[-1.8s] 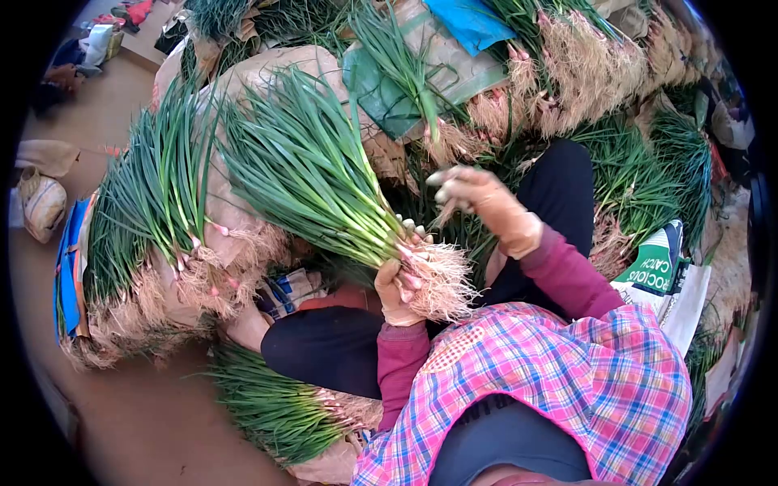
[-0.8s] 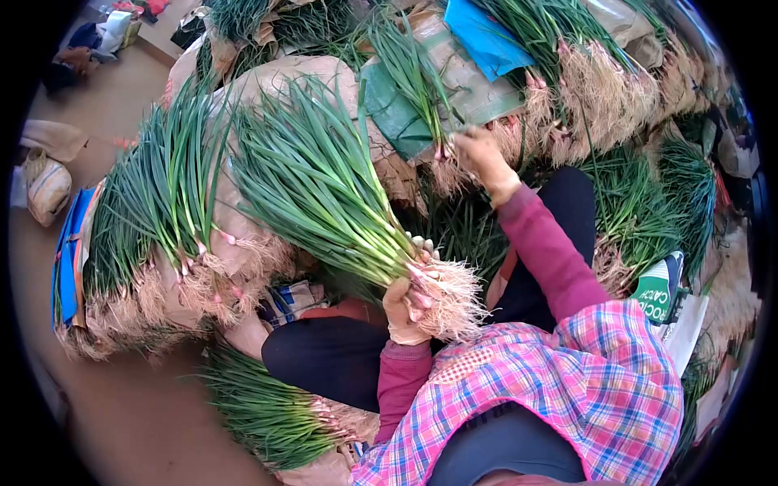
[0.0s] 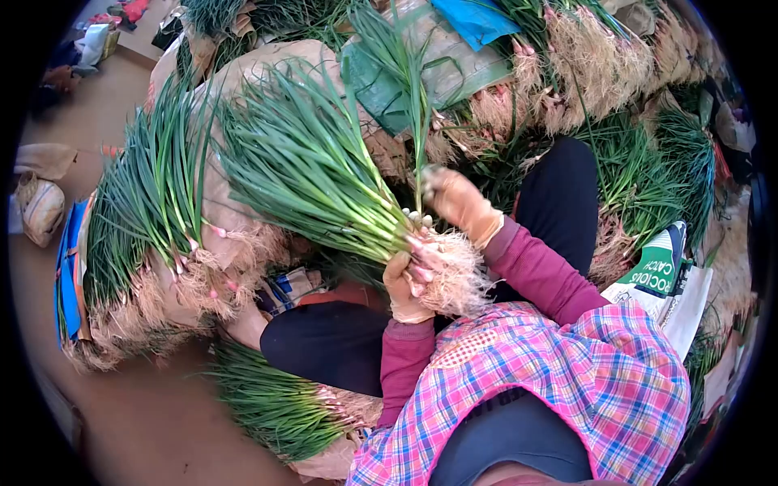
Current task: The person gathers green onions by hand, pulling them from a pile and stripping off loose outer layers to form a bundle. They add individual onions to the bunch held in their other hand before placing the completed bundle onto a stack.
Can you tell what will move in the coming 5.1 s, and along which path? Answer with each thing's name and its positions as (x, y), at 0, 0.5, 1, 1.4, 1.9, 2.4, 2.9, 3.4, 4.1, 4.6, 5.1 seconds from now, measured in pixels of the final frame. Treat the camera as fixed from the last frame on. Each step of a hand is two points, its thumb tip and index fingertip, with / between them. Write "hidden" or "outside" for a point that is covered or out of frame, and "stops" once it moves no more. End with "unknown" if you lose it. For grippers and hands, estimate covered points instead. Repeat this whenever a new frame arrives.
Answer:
large bundle of green onions: (346, 197) (352, 190) (340, 231) (330, 204) (349, 192) (348, 195) (354, 189) (337, 218) (358, 194) (355, 197) (304, 239)
left hand: (403, 253)/(409, 214) (419, 248)/(417, 218) (386, 259)/(391, 217) (389, 253)/(396, 207) (414, 245)/(419, 208) (416, 245)/(424, 212) (430, 243)/(441, 232) (389, 261)/(396, 203) (428, 241)/(430, 209) (406, 255)/(423, 213) (349, 318)/(347, 236)
right hand: (427, 166)/(420, 164) (407, 163)/(407, 165) (427, 122)/(432, 111) (474, 92)/(479, 89) (412, 160)/(412, 159) (463, 125)/(459, 127) (421, 161)/(424, 153) (467, 107)/(474, 105) (420, 162)/(420, 164) (417, 168)/(404, 182) (434, 234)/(440, 230)

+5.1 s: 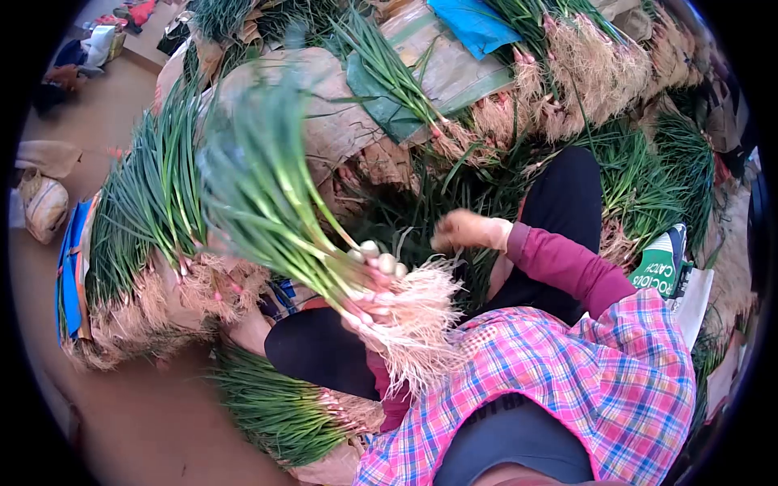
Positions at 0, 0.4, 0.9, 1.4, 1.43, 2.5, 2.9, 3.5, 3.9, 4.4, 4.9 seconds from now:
large bundle of green onions: (310, 243) (332, 207) (352, 198) (351, 201) (351, 201) (338, 223) (350, 198) (353, 198) (350, 200) (349, 202) (113, 62)
left hand: (352, 322)/(352, 241) (394, 259)/(396, 214) (399, 260)/(415, 220) (413, 252)/(423, 239) (414, 253)/(423, 236) (377, 275)/(377, 220) (405, 257)/(402, 205) (409, 258)/(422, 219) (416, 255)/(426, 224) (294, 254)/(342, 179) unknown
right hand: (436, 241)/(442, 238) (420, 136)/(426, 141) (407, 183)/(402, 187) (405, 204)/(402, 186) (405, 201)/(403, 187) (451, 189)/(448, 192) (428, 131)/(430, 135) (435, 163)/(432, 170) (420, 158)/(423, 150) (472, 231)/(459, 245) (422, 165)/(412, 155)

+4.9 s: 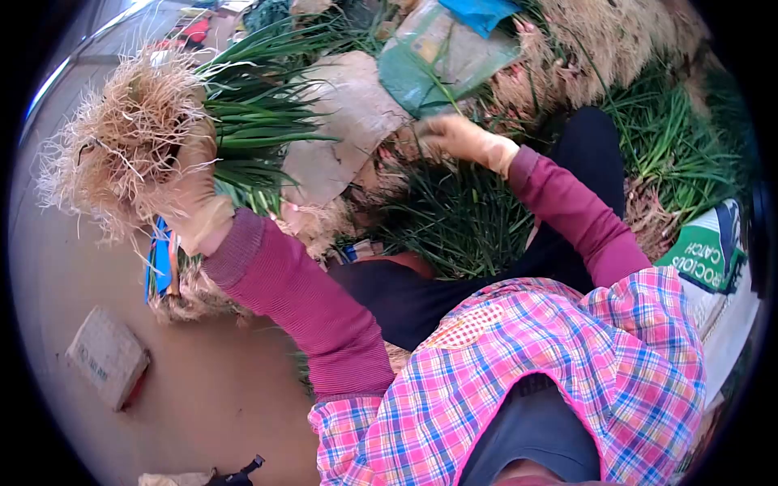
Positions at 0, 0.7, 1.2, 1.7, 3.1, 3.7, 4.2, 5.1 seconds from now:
large bundle of green onions: (188, 128) (209, 145) (223, 136) (312, 123) (347, 360) (350, 364) (358, 369) (352, 363)
left hand: (129, 148)/(133, 117) (231, 134)/(164, 125) (161, 176)/(171, 114) (215, 200)/(231, 167) (358, 375)/(371, 383) (364, 377)/(371, 391) (385, 390)/(378, 391) (344, 384)/(355, 405)
right hand: (420, 142)/(415, 135) (370, 87)/(361, 98) (443, 210)/(428, 199) (442, 64)/(407, 46) (361, 371)/(351, 353) (372, 376)/(358, 360) (367, 377)/(355, 360) (360, 357)/(359, 351)

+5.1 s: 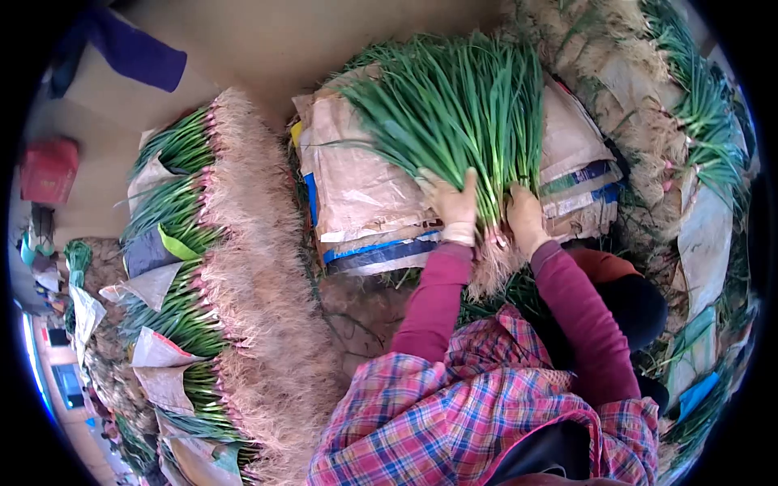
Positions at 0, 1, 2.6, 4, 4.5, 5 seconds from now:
large bundle of green onions: (468, 152) (471, 135) stops
loose heap of green onions: hidden hidden hidden (673, 424) (686, 421) (684, 390)
left hand: (471, 164)/(416, 166) (384, 133)/(387, 135) (347, 223)/(339, 206) (683, 369)/(687, 365) (691, 436)/(692, 417) (687, 371)/(678, 382)
right hand: (506, 192)/(509, 187) (474, 217)/(481, 172) (463, 234)/(450, 204) (657, 483)/outside (681, 452)/(681, 452) (688, 375)/(697, 382)

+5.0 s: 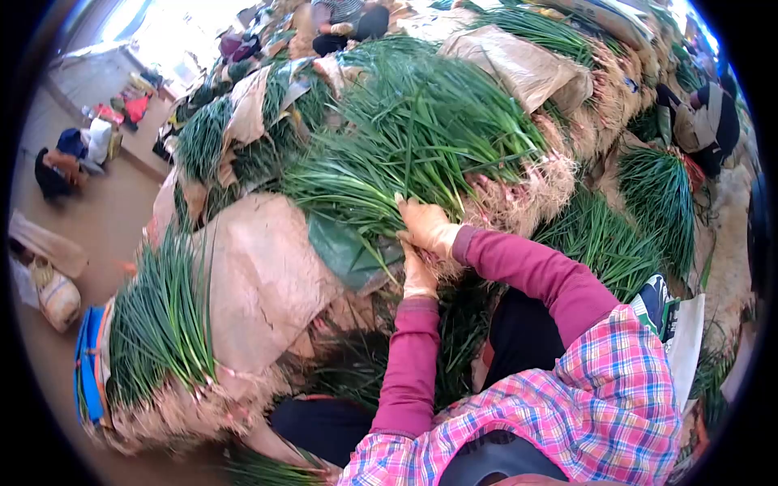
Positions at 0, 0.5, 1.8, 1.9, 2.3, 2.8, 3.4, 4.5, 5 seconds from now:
loose heap of green onions: (432, 152) (411, 213) stops
small bunch of green onions: hidden hidden (306, 338) (318, 341) (323, 337) (318, 343) (316, 345) (340, 333) (319, 349)
left hand: (399, 232)/(420, 221) (405, 306)/(401, 298) (347, 373)/(348, 356) (357, 369)/(363, 354) (367, 358)/(374, 348) (359, 360)/(365, 349) (355, 365)/(361, 354) (382, 352)/(384, 342) (361, 363)/(363, 355)
right hand: (401, 232)/(403, 193) (449, 254)/(448, 243) (382, 333)/(388, 326) (387, 301)/(394, 296) (391, 291)/(397, 283) (398, 299)/(394, 295) (402, 256)/(402, 250) (590, 279)/(607, 249) (417, 349)/(420, 338)

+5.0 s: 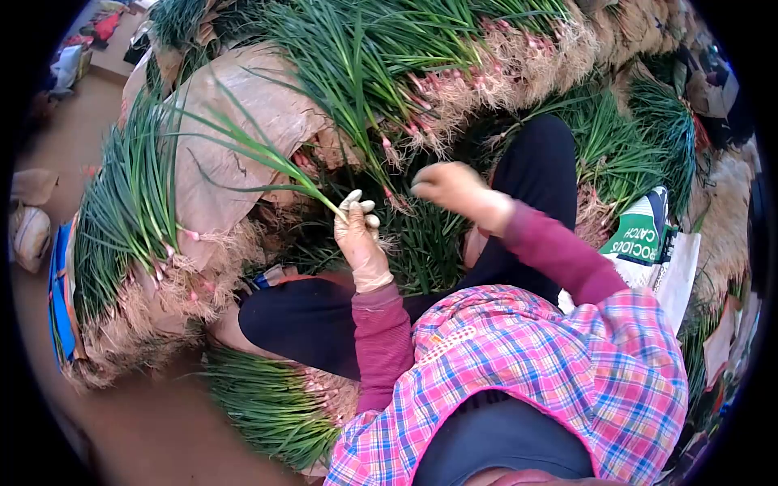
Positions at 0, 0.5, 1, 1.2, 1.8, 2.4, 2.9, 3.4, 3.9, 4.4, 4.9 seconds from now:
small bunch of green onions: (301, 180) (318, 180) (323, 173) (291, 183) (314, 182) (326, 177) (289, 186) (306, 176) (334, 167) (333, 169) (321, 188)
left hand: (353, 198)/(356, 189) (377, 205)/(382, 193) (370, 202)/(386, 203) (338, 210)/(355, 190) (384, 196)/(377, 194) (375, 199)/(387, 186) (351, 202)/(357, 184) (372, 194)/(372, 183) (406, 180)/(401, 178) (400, 197)/(398, 178) (368, 229)/(375, 201)
right hand: (422, 186)/(425, 176) (395, 154)/(388, 161) (372, 160)/(373, 160) (380, 207)/(381, 201) (370, 155)/(360, 159) (384, 152)/(381, 156) (470, 46)/(479, 42) (497, 30)/(492, 34) (405, 150)/(405, 161) (392, 149)/(380, 155) (401, 170)/(403, 177)

